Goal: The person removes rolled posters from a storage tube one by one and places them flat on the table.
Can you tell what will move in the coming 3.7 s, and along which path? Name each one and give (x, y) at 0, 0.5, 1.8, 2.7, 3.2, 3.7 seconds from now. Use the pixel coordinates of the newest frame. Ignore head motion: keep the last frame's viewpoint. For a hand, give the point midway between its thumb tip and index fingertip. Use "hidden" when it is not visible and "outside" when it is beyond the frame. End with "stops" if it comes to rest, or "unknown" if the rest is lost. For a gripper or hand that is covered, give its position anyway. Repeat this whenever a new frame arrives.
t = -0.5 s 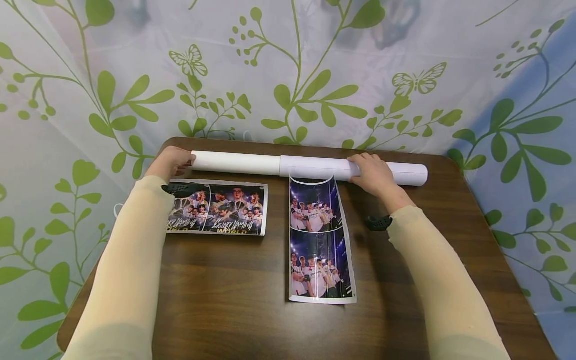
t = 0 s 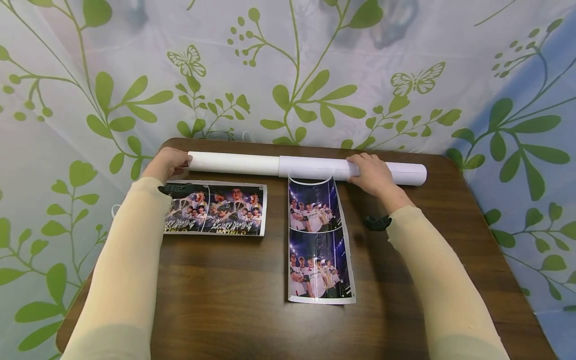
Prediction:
race car poster with white back: (234, 163) (232, 163) (226, 163) (224, 163) stops
left hand: (193, 157) (188, 157) (175, 156) (170, 155) (167, 156) (163, 156)

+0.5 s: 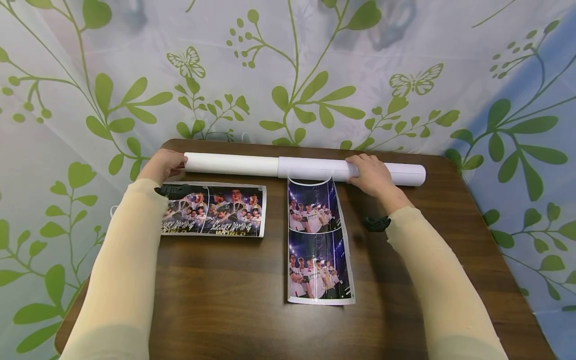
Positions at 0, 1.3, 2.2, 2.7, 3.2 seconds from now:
left hand: (187, 158) (175, 157) (170, 156) (166, 157) (162, 157)

